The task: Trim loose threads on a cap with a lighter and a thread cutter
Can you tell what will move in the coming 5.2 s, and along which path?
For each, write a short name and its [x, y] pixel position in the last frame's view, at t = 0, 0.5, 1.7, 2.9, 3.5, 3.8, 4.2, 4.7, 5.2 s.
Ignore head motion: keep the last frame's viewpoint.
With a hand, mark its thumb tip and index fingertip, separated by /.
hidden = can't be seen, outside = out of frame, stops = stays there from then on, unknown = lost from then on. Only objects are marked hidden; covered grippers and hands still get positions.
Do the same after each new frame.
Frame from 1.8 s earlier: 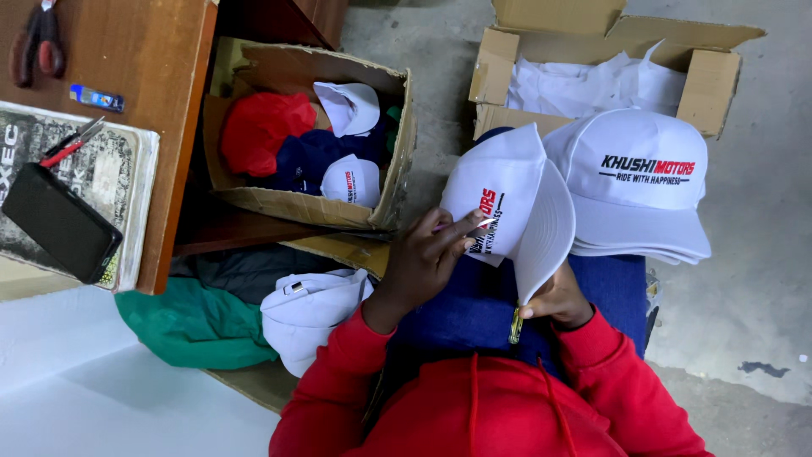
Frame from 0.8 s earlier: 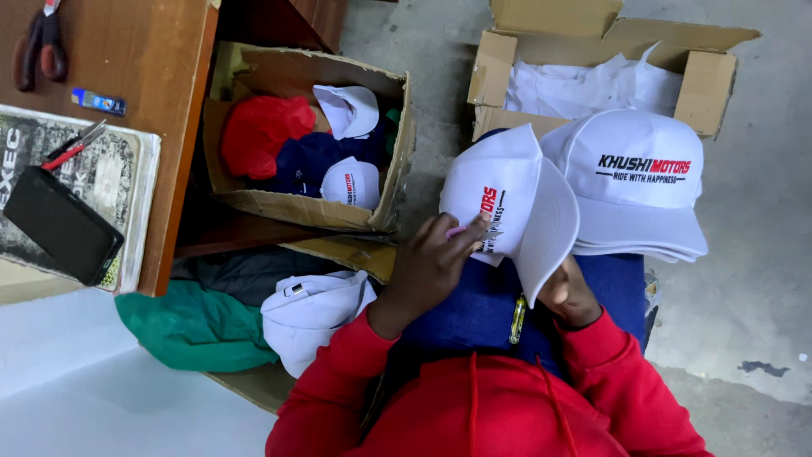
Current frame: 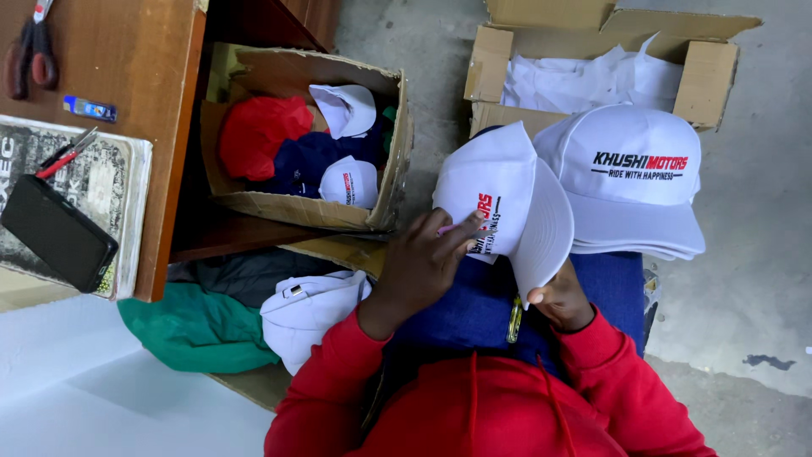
white Khushi Motors cap: [504, 207] [497, 206] [497, 210] [504, 209] [520, 199] [524, 211] [509, 212] [488, 229] [482, 228]
pink thread cutter: [461, 228] [475, 232] [467, 241] [476, 238] [468, 296] [429, 217] [457, 212] [401, 204] [487, 354]
left hand: [471, 242]/[482, 219] [476, 243]/[489, 218] [470, 249]/[473, 223] [485, 245]/[486, 221] [476, 304]/[501, 301] [444, 248]/[446, 233] [459, 217]/[477, 194] [416, 196]/[416, 173] [484, 349]/[509, 353]
right hand: [518, 302]/[520, 228] [510, 309]/[511, 233] [516, 316]/[517, 235] [518, 315]/[510, 234] [601, 238]/[548, 205] [563, 230]/[528, 201] [530, 244]/[533, 218] [539, 255]/[510, 216] [527, 283]/[500, 222]

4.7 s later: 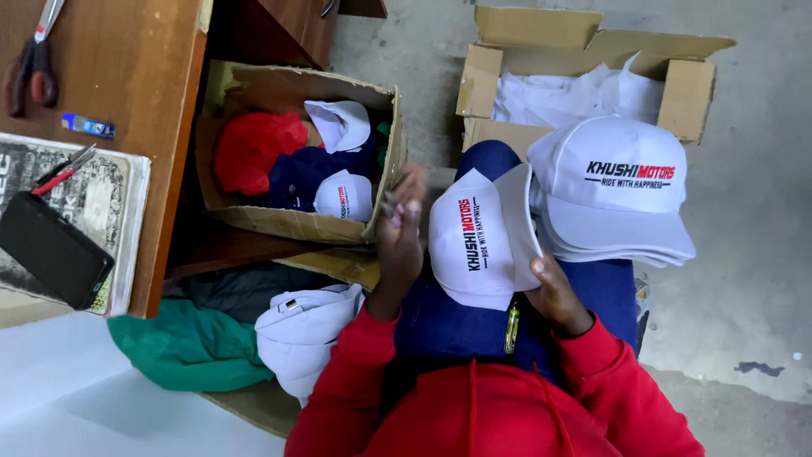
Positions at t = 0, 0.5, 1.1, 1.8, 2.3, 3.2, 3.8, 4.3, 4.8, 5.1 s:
white Khushi Motors cap: [483, 237] [475, 242] [496, 225] [506, 222] [502, 219] [498, 218] [499, 224] [495, 225] [500, 221] [506, 209]
pink thread cutter: [400, 212] [483, 359] [466, 356] stops
yellow lighter: [511, 329] [511, 329] [530, 338] [465, 252] [462, 249] [460, 247] [462, 251] [464, 251] [464, 248] [448, 246]
left hand: [413, 206]/[413, 183] [479, 357]/[504, 360] [532, 357]/[540, 332] [461, 264]/[471, 252] [476, 254]/[480, 257] [456, 234]/[465, 266] [452, 235]/[463, 272] [452, 234]/[464, 273] [455, 232]/[464, 270] [437, 233]/[460, 261]
right hand: [532, 263]/[504, 225] [522, 290]/[494, 231] [520, 310]/[509, 239] [515, 302]/[517, 237] [510, 296]/[516, 229] [494, 300]/[497, 260] [528, 307]/[527, 273] [538, 310]/[534, 273] [546, 311]/[540, 272] [554, 310]/[546, 270]

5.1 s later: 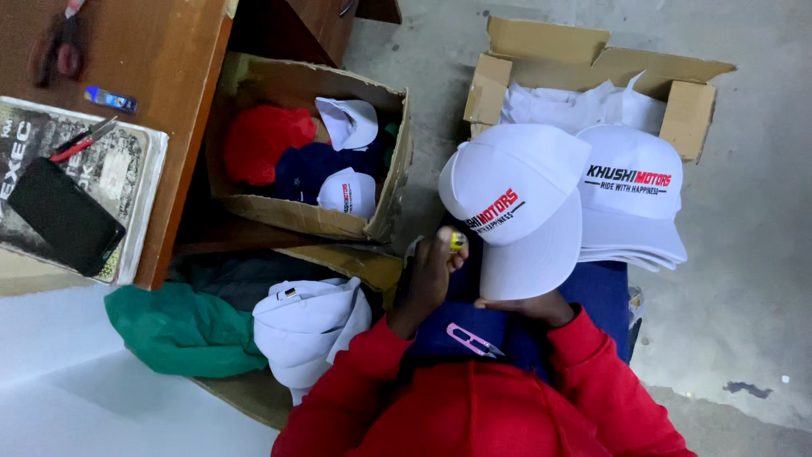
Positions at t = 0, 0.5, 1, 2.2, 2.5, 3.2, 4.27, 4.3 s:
white Khushi Motors cap: [515, 208] [494, 216] [482, 228] [255, 404] stops
white Khushi Motors cap: [625, 192] [625, 192] [625, 192] [625, 192] [625, 192] [625, 192] [509, 217] [512, 220]
pink thread cutter: [473, 340] [473, 340] [473, 340] [473, 340] hidden hidden [537, 298] [532, 298]
yellow lighter: [457, 241] [473, 233] [390, 196] [501, 318] [514, 353] [518, 345] stops
left hand: [447, 228]/[467, 257] [478, 240]/[492, 236] [411, 212]/[406, 201] [495, 318]/[497, 300] [505, 357]/[504, 351] [584, 276]/[590, 224] [549, 284]/[530, 273] [548, 284]/[528, 272]
right hand: [554, 313]/[548, 273] [540, 280]/[532, 236] [523, 280]/[511, 236] [516, 268]/[501, 260] [510, 279]/[494, 266] [500, 281]/[489, 288] [566, 280]/[523, 244] [564, 279]/[527, 241]

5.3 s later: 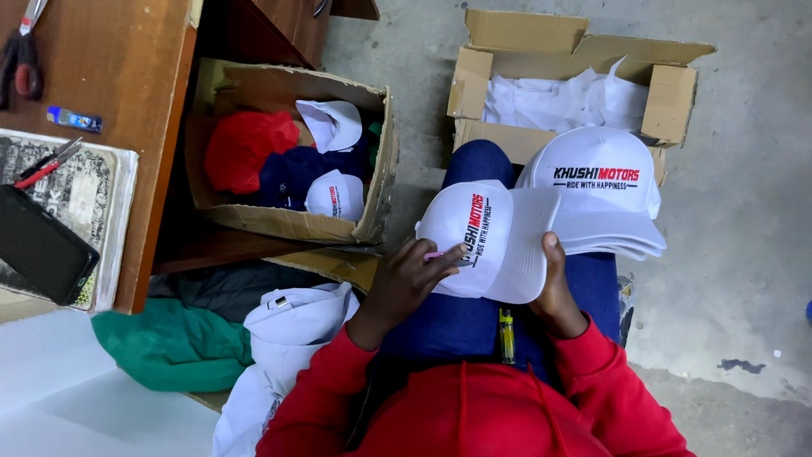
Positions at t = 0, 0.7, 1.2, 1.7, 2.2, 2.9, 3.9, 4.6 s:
left hand: [455, 272]/[466, 246] [466, 272]/[460, 263] [462, 266]/[461, 260] [460, 264]/[461, 256] [460, 261]/[460, 244] [466, 261]/[458, 253] [462, 258]/[465, 246] [462, 267]/[467, 248]
right hand: [551, 231]/[504, 213] [541, 221]/[498, 210] [541, 227]/[501, 214] [535, 232]/[493, 217] [532, 243]/[494, 223] stops

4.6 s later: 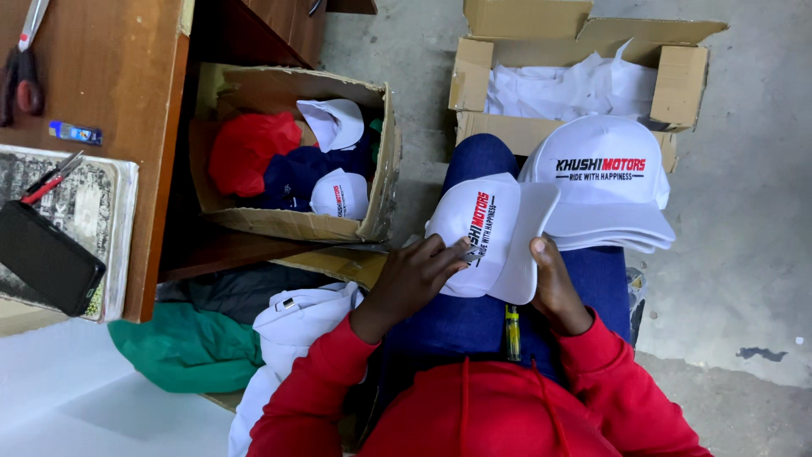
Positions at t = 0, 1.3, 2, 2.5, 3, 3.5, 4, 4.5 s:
white Khushi Motors cap: [490, 236] [489, 238] [490, 239] [491, 239] [492, 238] [491, 232] [491, 215] [486, 215]
left hand: [464, 266]/[468, 247] [470, 265]/[466, 254] [467, 267]/[462, 262] [473, 268]/[469, 259] [470, 274]/[473, 249] [459, 265]/[462, 244] stops
right hand: [533, 242]/[494, 215] [535, 236]/[493, 214] [536, 236]/[495, 218] [535, 233]/[496, 212] [535, 229]/[494, 218] [531, 256]/[498, 226] [516, 291]/[509, 225] [510, 296]/[506, 222]

